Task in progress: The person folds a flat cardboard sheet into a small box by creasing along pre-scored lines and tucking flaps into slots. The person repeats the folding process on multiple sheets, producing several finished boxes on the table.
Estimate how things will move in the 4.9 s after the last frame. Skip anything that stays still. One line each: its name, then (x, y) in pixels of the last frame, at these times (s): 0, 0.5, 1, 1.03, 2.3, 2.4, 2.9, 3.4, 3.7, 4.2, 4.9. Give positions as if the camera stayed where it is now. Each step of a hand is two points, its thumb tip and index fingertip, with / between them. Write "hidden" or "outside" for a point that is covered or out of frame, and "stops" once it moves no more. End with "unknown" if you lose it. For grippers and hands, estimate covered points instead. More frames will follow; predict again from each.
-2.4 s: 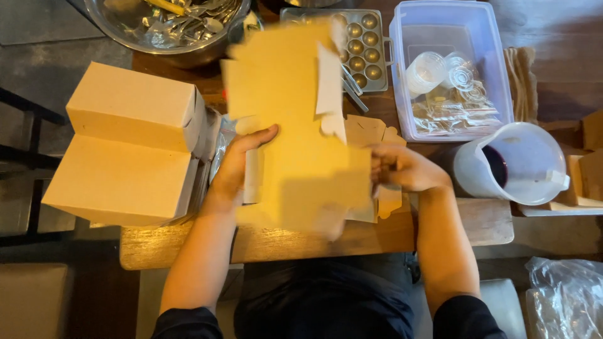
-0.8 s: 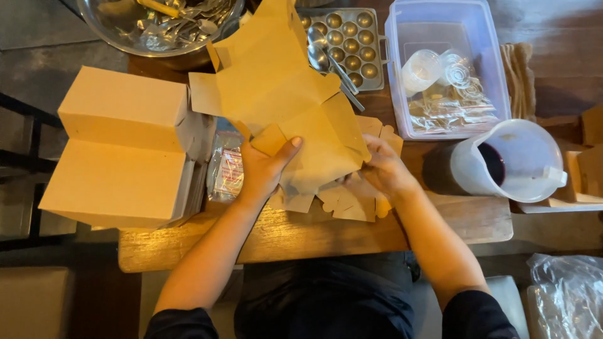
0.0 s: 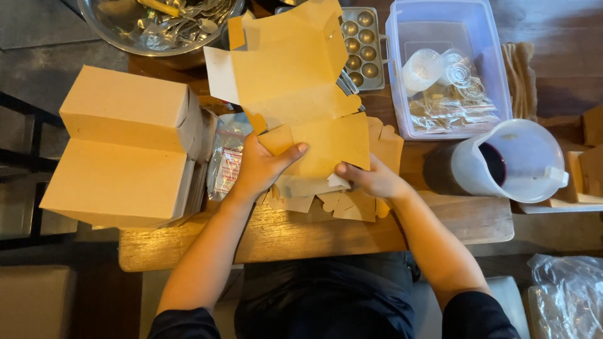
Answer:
die-cut brown cardboard box sheet: (297, 105) (297, 104) (292, 102) (288, 100) (278, 99) (279, 98) (294, 106) (290, 112) (301, 118) (307, 128) (306, 128)
left hand: (312, 146)/(299, 121) (305, 146)/(295, 126) (305, 145)/(294, 126) (303, 145)/(292, 126) (290, 141)/(279, 124) (288, 144)/(277, 130) (304, 148)/(294, 127) (292, 136)/(280, 120) (306, 147)/(296, 124) (326, 163)/(308, 136) (322, 163)/(306, 136)
right hand: (327, 159)/(328, 166) (327, 161)/(328, 169) (329, 167)/(335, 183) (330, 166)/(335, 183) (331, 175)/(335, 193) (330, 183)/(335, 190) (323, 173)/(331, 177) (338, 181)/(346, 178) (338, 173)/(356, 187) (326, 176)/(340, 187) (331, 169)/(347, 186)

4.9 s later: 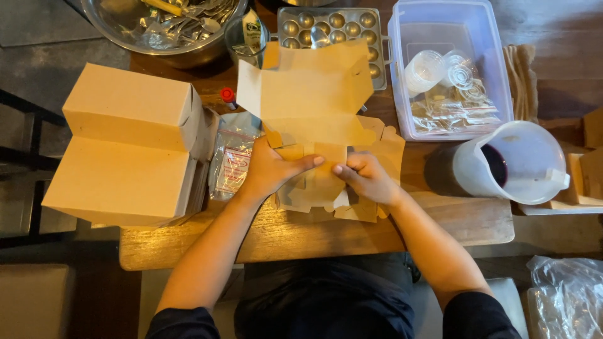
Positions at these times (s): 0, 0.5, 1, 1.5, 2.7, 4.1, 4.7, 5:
die-cut brown cardboard box sheet: (309, 128) (314, 132) (321, 136) (316, 135) (304, 128) (324, 148) stops
left hand: (325, 162)/(309, 136) (329, 165)/(315, 136) (332, 173)/(320, 142) (328, 168)/(313, 140) (319, 160)/(305, 134) (297, 140)/(297, 165) (305, 138)/(303, 162) (304, 140)/(302, 161)
right hand: (333, 169)/(349, 185) (340, 165)/(352, 180) (339, 157)/(347, 172) (343, 164)/(350, 181) (325, 175)/(343, 183) (363, 152)/(367, 175) (362, 159)/(364, 177) (354, 155)/(368, 177)

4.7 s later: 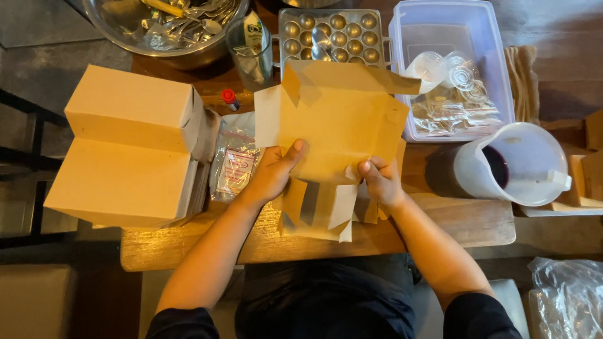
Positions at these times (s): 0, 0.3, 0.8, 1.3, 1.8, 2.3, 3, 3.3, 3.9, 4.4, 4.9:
die-cut brown cardboard box sheet: (328, 151) (327, 151) (323, 153) (321, 151) (316, 146) (309, 149) (316, 169) (315, 166) (314, 171) (309, 172) (302, 180)
left hand: (307, 139)/(305, 162) (305, 141)/(303, 162) (316, 144)/(304, 170) (313, 136)/(301, 164) (306, 125)/(300, 151) (293, 130)/(295, 141) (303, 168)/(305, 157) (293, 164)/(296, 153) (290, 152)/(284, 160) (299, 147)/(300, 128) (291, 153)/(292, 134)
right hand: (363, 159)/(365, 178) (356, 155)/(369, 178) (350, 150)/(351, 170) (352, 158)/(360, 180) (346, 160)/(355, 181) (361, 165)/(353, 174) (338, 165)/(350, 184) (349, 166)/(355, 179) (349, 161)/(356, 184) (352, 159)/(360, 183) (357, 153)/(361, 176)

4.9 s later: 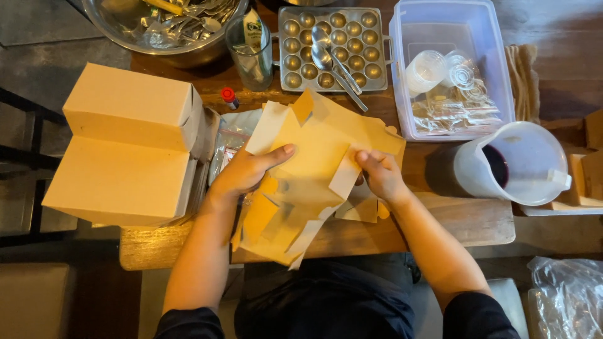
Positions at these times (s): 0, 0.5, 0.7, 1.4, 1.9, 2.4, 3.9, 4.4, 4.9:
die-cut brown cardboard box sheet: (301, 179) (300, 179) (305, 179) (305, 184) (306, 184) (300, 189) (299, 196) (298, 199) (302, 202)
left hand: (290, 152)/(292, 133) (287, 156)/(291, 140) (286, 157)/(291, 141) (299, 162)/(310, 142) (300, 157)/(303, 124) (299, 148)/(304, 128) (307, 152)/(305, 133) (289, 132)/(296, 134) (294, 129)/(295, 143)
right hand: (356, 152)/(360, 175) (356, 149)/(354, 175) (354, 152)/(359, 176) (379, 171)/(368, 170) (378, 183)/(365, 165) (395, 162)/(365, 154) (347, 147)/(350, 166) (346, 149)/(353, 170) (355, 141)/(367, 168)

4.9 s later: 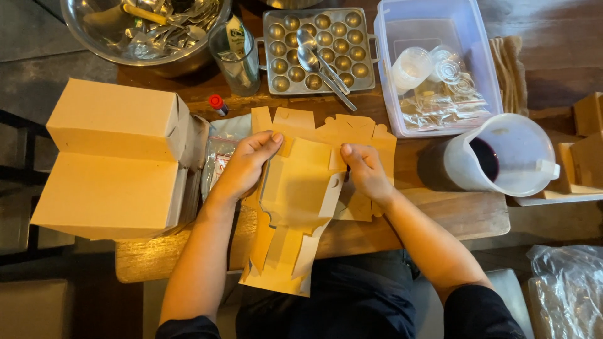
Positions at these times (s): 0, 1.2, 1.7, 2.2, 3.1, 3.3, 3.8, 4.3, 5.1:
die-cut brown cardboard box sheet: (294, 205) (291, 201) (293, 200) (293, 197) (305, 176) (305, 174) (292, 193) (298, 192) (310, 202)
left hand: (281, 133)/(284, 147) (274, 129)/(281, 138) (274, 126)/(280, 136) (272, 123)/(277, 131) (281, 135)/(265, 107) (270, 125)/(263, 103) (267, 134)/(270, 127) (271, 129)/(265, 116) (353, 150)/(344, 131)
right hand: (344, 142)/(358, 168) (339, 148)/(350, 175) (339, 148)/(346, 177) (341, 147)/(343, 173) (359, 140)/(346, 114) (362, 135)/(346, 116) (340, 160)/(330, 137) (354, 160)/(333, 132) (321, 171)/(356, 118)

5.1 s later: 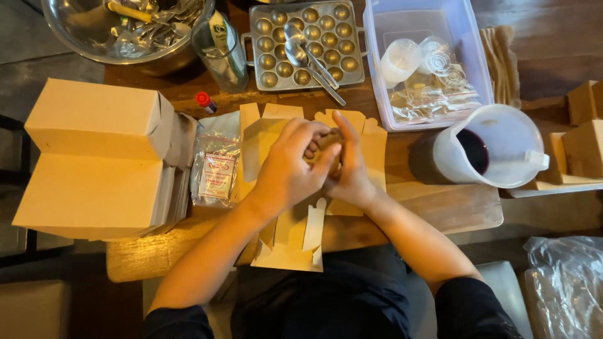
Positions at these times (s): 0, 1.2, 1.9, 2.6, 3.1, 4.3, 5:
die-cut brown cardboard box sheet: (294, 200) (298, 187) (307, 190) (305, 190) (308, 190) (302, 188) (296, 192)
left hand: (336, 146)/(326, 127) (330, 159)/(326, 154) (321, 159)/(318, 158) (325, 159)/(322, 158) (324, 161)/(321, 157) (316, 155)/(303, 173) (316, 157)/(311, 176)
right hand: (306, 168)/(339, 113) (329, 161)/(341, 151) (336, 150)/(335, 153) (337, 145)/(338, 150) (336, 145)/(338, 149) (320, 163)/(326, 150) (322, 177)/(317, 141)

